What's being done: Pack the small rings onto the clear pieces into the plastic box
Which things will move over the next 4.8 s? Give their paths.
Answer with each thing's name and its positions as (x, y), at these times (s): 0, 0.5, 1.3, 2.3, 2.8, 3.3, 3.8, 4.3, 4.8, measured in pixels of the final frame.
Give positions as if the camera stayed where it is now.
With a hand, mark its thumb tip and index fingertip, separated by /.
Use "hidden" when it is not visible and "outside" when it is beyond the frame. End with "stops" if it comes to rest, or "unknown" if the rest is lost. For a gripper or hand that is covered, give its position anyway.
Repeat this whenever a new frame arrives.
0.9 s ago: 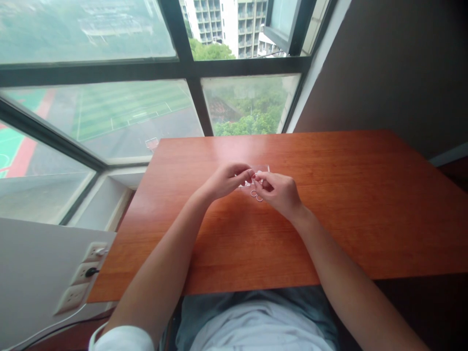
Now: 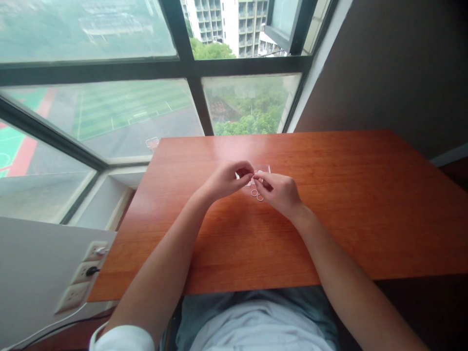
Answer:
small white ring: (254, 193) (254, 193) (254, 193) (254, 194) (263, 176) (259, 178) (259, 177) (236, 159) (239, 166)
left hand: (252, 177)/(254, 179) (243, 171)/(245, 173) (239, 170)/(242, 172) (241, 171)/(244, 174) (245, 172)/(246, 173) (265, 180)/(260, 183) (263, 179)/(259, 181) (237, 160)/(235, 162) (239, 163)/(238, 166)
right hand: (257, 181)/(253, 179) (258, 181)/(254, 179) (257, 193)/(259, 194) (256, 193)/(256, 193) (265, 177)/(263, 177) (263, 177)/(262, 178) (263, 178)/(261, 179) (261, 183)/(260, 182) (266, 188)/(263, 186)

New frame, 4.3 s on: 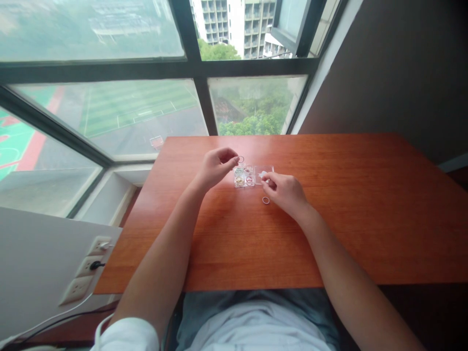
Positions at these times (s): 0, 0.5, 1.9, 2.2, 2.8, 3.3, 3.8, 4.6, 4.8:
small white ring: (265, 200) (265, 200) (265, 181) (267, 180) (264, 179) (262, 177) (257, 174) hidden hidden
left hand: (241, 160)/(239, 162) (243, 163)/(242, 166) (246, 168)/(247, 171) (251, 169)/(250, 172) (269, 178)/(265, 183) (263, 180)/(263, 183) (254, 177)/(254, 179) (248, 171)/(249, 173) (248, 170)/(249, 172)

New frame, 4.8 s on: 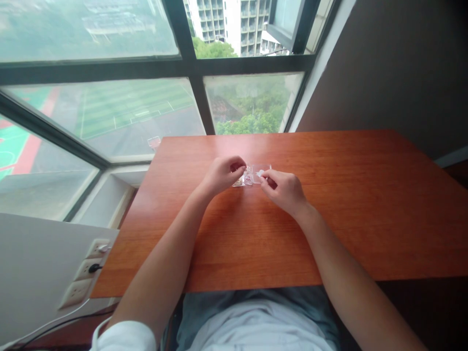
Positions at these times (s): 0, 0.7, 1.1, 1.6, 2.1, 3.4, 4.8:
left hand: (246, 169)/(246, 171) (240, 187)/(238, 163) (243, 187)/(240, 165) (254, 187)/(249, 164) (256, 190)/(253, 168) stops
right hand: (262, 180)/(261, 182) (269, 180)/(270, 176) (271, 178)/(270, 173) (258, 186)/(251, 178) (262, 181)/(255, 171) (257, 190)/(255, 172) (258, 189)/(256, 171)

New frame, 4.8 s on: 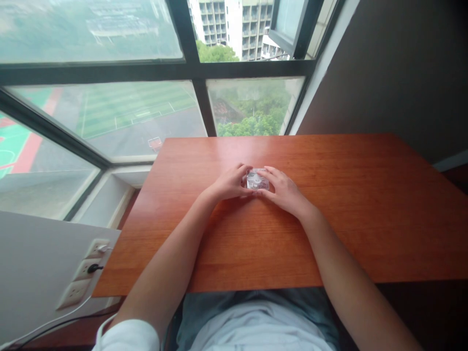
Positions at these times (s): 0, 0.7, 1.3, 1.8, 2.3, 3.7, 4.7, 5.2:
clear plastic box with hinged lid: (257, 180) (259, 174) (281, 161) (288, 162) stops
left hand: (257, 194)/(255, 173) (253, 187)/(255, 166) (250, 185)/(255, 171) (251, 182)/(253, 179) (255, 187)/(262, 179) (255, 186)/(258, 182) stops
right hand: (259, 190)/(257, 172) (257, 185)/(266, 171) (279, 171)/(289, 171) (283, 170)/(293, 174) (256, 186)/(253, 186) stops

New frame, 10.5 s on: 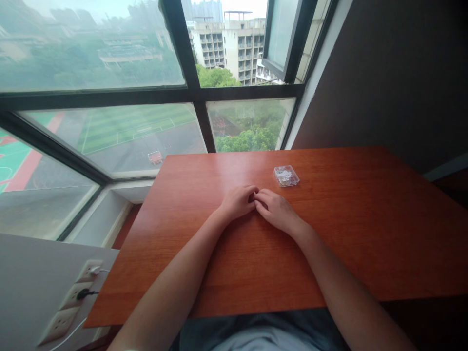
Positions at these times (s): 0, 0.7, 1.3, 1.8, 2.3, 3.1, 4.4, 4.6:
clear plastic box with hinged lid: (287, 176) (287, 176) (287, 176) (284, 177) (272, 183) (264, 190) stops
left hand: (255, 203)/(258, 197) (254, 202)/(257, 198) (258, 200)/(257, 199) (258, 199)/(258, 198) (258, 197)/(255, 176) (262, 204)/(260, 180) (263, 201)/(256, 176) (263, 202)/(256, 175)
right hand: (257, 203)/(250, 202) (257, 203)/(251, 202) (269, 191)/(263, 190) (279, 189)/(283, 174) (272, 193)/(272, 180) (262, 195)/(266, 182) (259, 192)/(261, 185) (259, 193)/(261, 185)

